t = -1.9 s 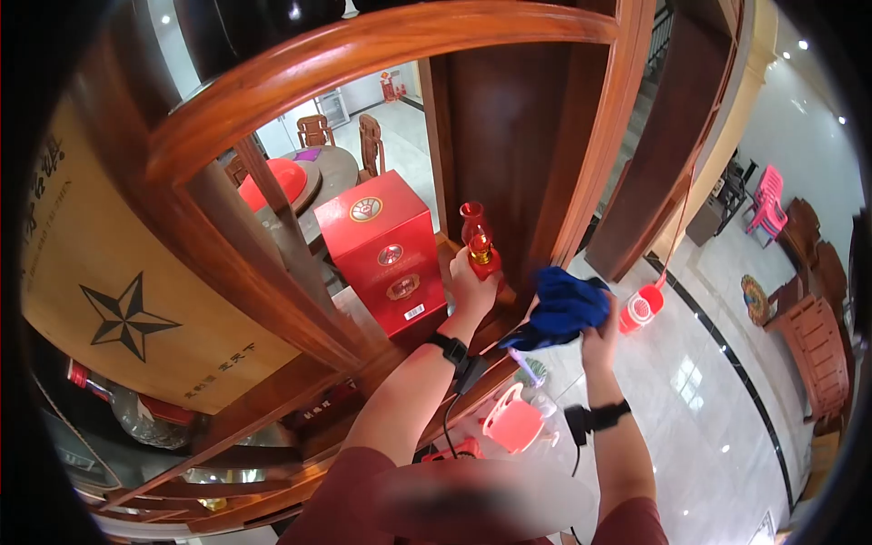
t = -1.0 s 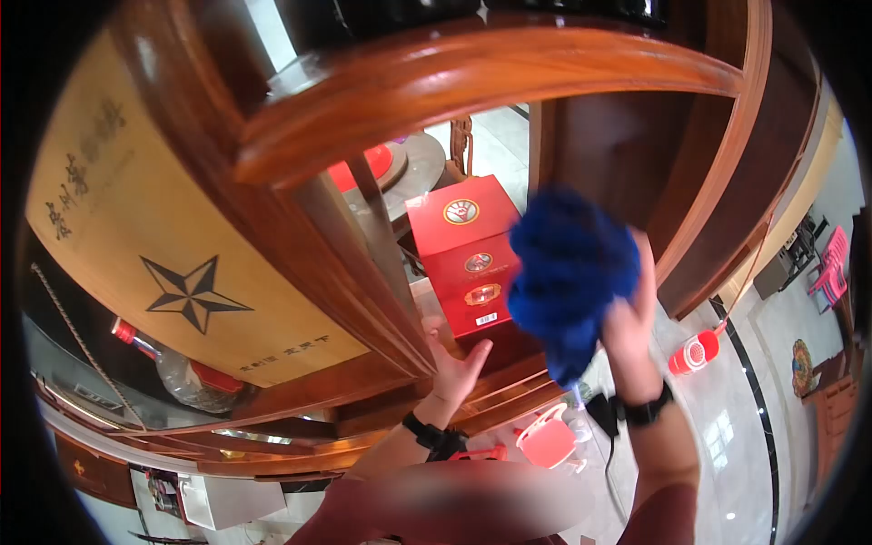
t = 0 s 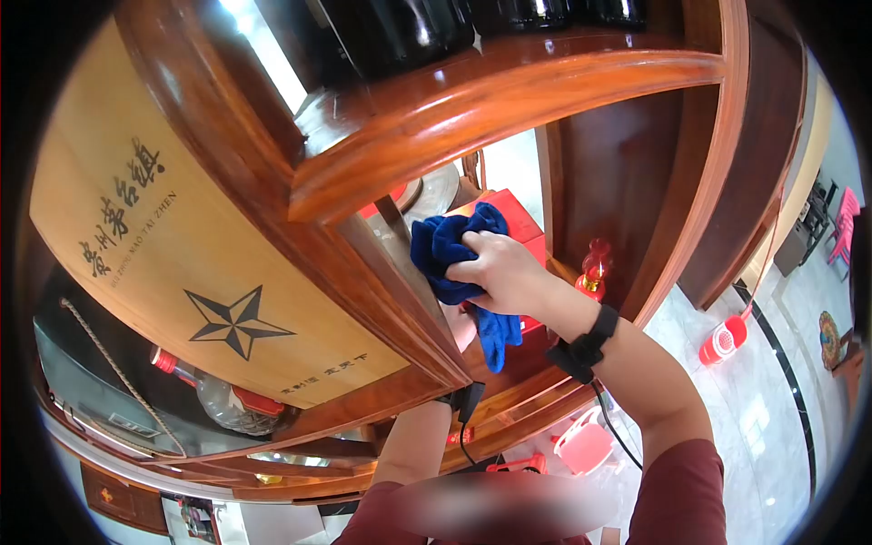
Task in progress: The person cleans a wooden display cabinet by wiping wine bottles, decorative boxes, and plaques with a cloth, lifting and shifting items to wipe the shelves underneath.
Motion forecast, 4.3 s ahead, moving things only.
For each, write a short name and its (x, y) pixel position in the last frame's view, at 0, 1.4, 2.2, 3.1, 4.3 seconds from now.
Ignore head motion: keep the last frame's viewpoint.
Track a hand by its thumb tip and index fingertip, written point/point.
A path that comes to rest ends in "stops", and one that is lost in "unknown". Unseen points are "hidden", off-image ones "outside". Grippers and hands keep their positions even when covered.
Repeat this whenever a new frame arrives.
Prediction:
blue cleaning cloth: (456, 256) (526, 393) (603, 338) (515, 328) (566, 346)
tall red liquor box: (510, 245) (509, 315) (521, 333) (514, 463) (495, 470)
left hand: (486, 298)/(444, 265) (502, 360)/(469, 310) (495, 395)/(491, 357) (475, 476)/(472, 430) (467, 511)/(439, 420)
right hand: (472, 293)/(454, 272) (514, 403)/(525, 378) (581, 339)/(592, 300) (509, 346)/(511, 315) (549, 376)/(546, 353)

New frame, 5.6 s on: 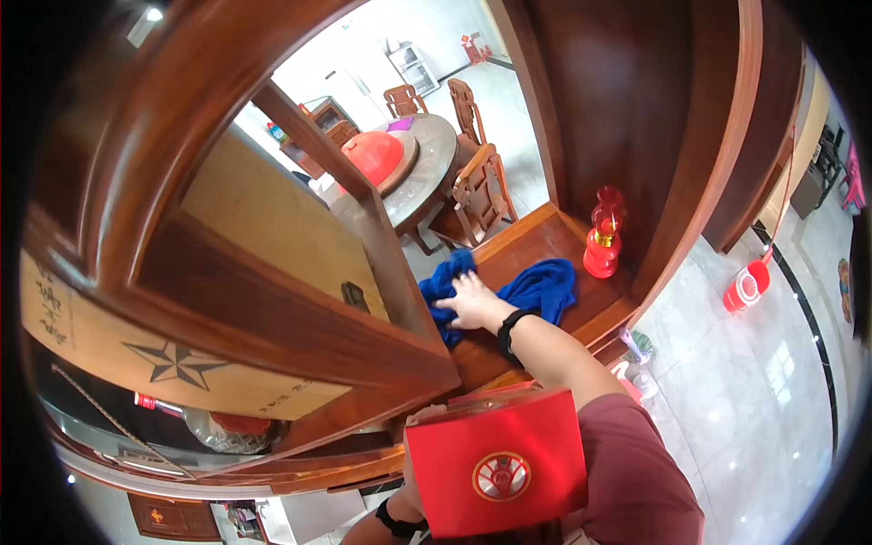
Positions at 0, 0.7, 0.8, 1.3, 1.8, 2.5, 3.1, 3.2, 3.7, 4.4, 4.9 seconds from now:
blue cleaning cloth: (507, 294) (568, 301) (577, 311) (632, 368) (592, 326) (481, 417) (480, 355) (480, 365) (472, 373) (481, 373) (478, 394)
tall red liquor box: hidden (555, 394) (553, 375) (520, 258) (522, 222) (544, 291) stops
right hand: (453, 322)/(439, 299) (599, 335)/(600, 312) (621, 335)/(623, 316) (639, 381)/(643, 338) (593, 348)/(592, 311) (489, 422)/(483, 374) (449, 302)/(446, 273) (444, 304)/(432, 286) (472, 371)/(443, 367) (476, 384)/(471, 344) (473, 396)/(470, 359)

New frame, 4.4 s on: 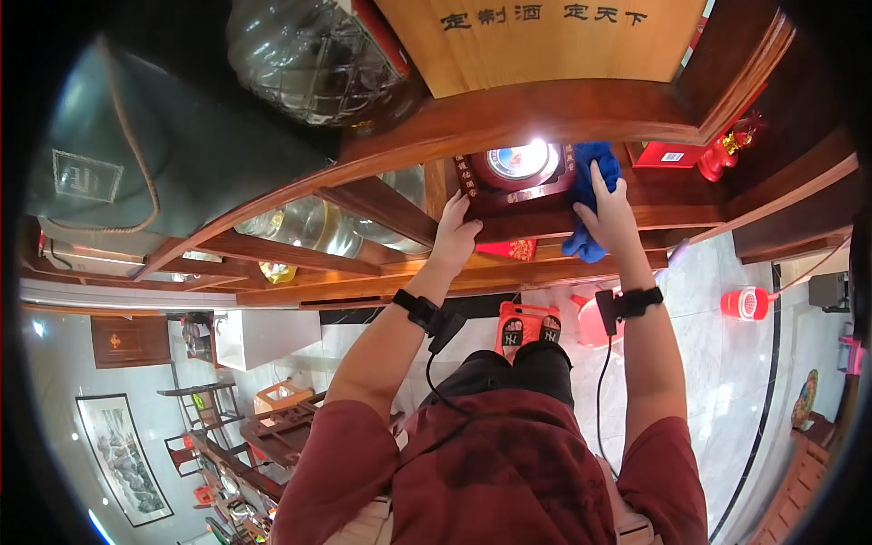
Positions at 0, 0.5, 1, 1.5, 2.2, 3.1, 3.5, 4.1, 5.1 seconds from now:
blue cleaning cloth: (591, 193) (585, 213) (569, 208) (496, 217) (601, 205) (460, 308) (405, 322) (353, 269) (440, 234)
left hand: (478, 217)/(469, 188) (473, 200)/(469, 191) (470, 183)/(464, 175) (467, 180)/(466, 174) (468, 185)/(458, 176) (466, 335)/(492, 289) (431, 317)/(425, 281) (370, 257)/(332, 236) (441, 235)/(414, 216)
right hand: (579, 204)/(595, 158) (577, 213)/(594, 171) (556, 223)/(575, 182) (477, 244)/(477, 206) (602, 208)/(595, 183) (556, 268)/(534, 246) (563, 207)/(557, 181) (572, 191)/(569, 159) (571, 192)/(568, 165)

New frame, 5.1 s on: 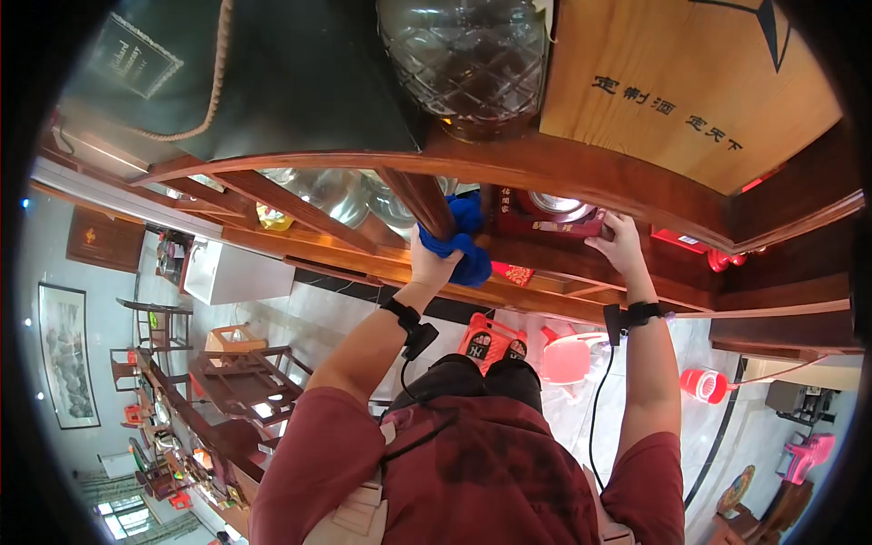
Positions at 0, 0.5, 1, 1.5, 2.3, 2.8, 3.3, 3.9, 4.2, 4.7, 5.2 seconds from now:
blue cleaning cloth: (458, 238) (453, 289) (512, 240) (514, 257) (470, 241) (441, 253) (585, 151) (533, 161) (603, 167) (508, 246) (502, 240)
maroon box with round emblem: (553, 211) (570, 211) (579, 217) (588, 241) (601, 256) (609, 252) (608, 247) (609, 267) (612, 283) (615, 303) (612, 295)
left hand: (458, 240)/(438, 213) (465, 269)/(469, 265) (514, 206)/(526, 222) (527, 225)/(531, 233) (490, 166)/(485, 161) (501, 125)/(499, 119) (594, 155)/(580, 147) (534, 145)/(520, 138) (600, 186)/(592, 175) (554, 228)/(553, 217) (523, 132)/(508, 114)
right hand: (590, 240)/(596, 215) (613, 238)/(613, 215) (630, 223)/(620, 223) (626, 292)/(631, 271) (647, 300)/(648, 284) (653, 304)/(651, 284) (649, 304)/(648, 283) (650, 320)/(650, 300) (656, 334)/(651, 314) (661, 352)/(654, 330) (658, 350)/(652, 328)

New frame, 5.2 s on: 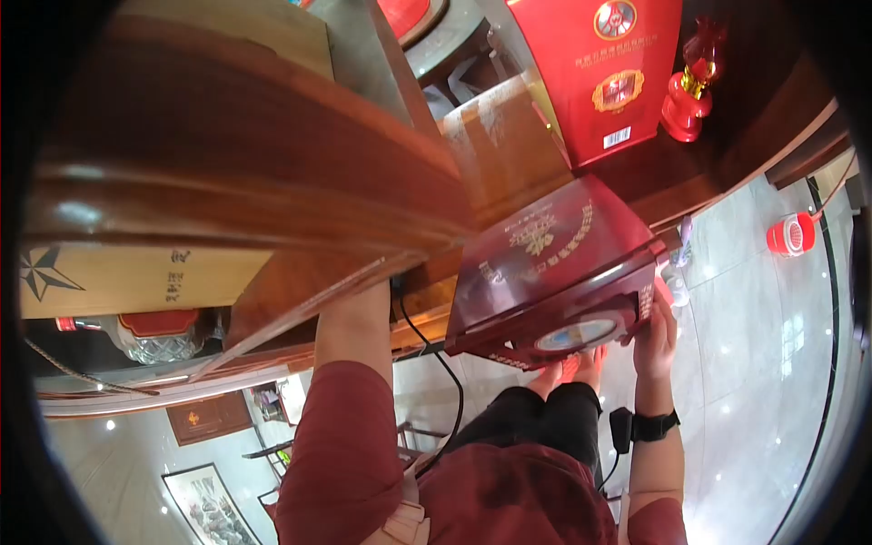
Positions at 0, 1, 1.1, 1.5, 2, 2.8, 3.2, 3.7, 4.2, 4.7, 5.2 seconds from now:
blue cleaning cloth: (419, 294) (392, 296) (458, 341) (433, 357) (471, 372) (519, 368) (550, 387) (551, 267) (529, 240) (538, 240) (545, 263)
maroon box with round emblem: (556, 279) (524, 280) (499, 276) (463, 263) (442, 254) (442, 243) (437, 246) (438, 248) (452, 257) hidden hidden
left hand: (396, 169)/(378, 161) (503, 337)/(516, 302) (493, 363)/(511, 341) (420, 355)/(435, 348) (480, 386)/(489, 375) (440, 290)/(395, 265) (431, 281)/(412, 260) (423, 276)/(406, 262) stops
right hand: (660, 302)/(647, 273) (632, 305)/(616, 269) (606, 277)/(588, 246) (530, 231)/(526, 204) (506, 252)/(513, 209) (496, 362)/(498, 354) (521, 385)/(517, 370) (551, 237)/(534, 221) (501, 202)/(472, 187) (522, 211)/(495, 169) (441, 198)/(420, 180)

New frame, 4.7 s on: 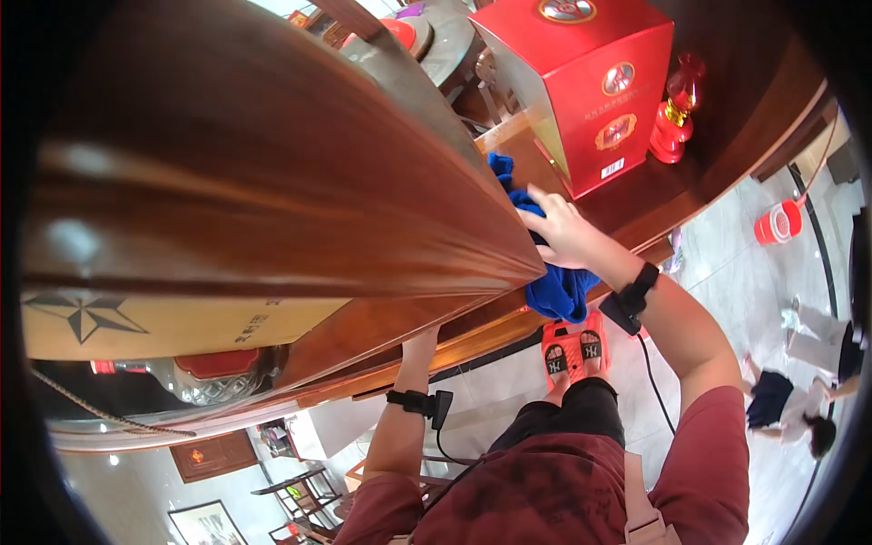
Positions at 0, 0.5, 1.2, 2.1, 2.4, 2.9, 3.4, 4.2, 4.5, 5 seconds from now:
blue cleaning cloth: (550, 266) (557, 285) (518, 307) (468, 321) (462, 322) (524, 304) (515, 278) (563, 276) (562, 289) (516, 306)
maroon box with round emblem: hidden hidden (448, 267) (416, 279) (419, 256) (415, 271) (405, 291) (475, 268) (474, 281) (454, 288)
left hand: (438, 308)/(426, 294) (445, 303)/(430, 290) (443, 311)/(401, 294) (400, 307)/(390, 293) (397, 281)/(391, 277) (379, 285)/(377, 279) (359, 294)/(359, 286) (418, 272)/(415, 264) (420, 281)/(415, 273) (428, 299)/(398, 292)
right hand: (534, 241)/(509, 206) (459, 234)/(439, 218) (430, 268)/(405, 259) (424, 299)/(398, 296) (430, 312)/(404, 311) (495, 279)/(465, 274) (440, 230)/(418, 221) (574, 252)/(547, 236) (565, 250)/(553, 231) (512, 268)/(515, 249)

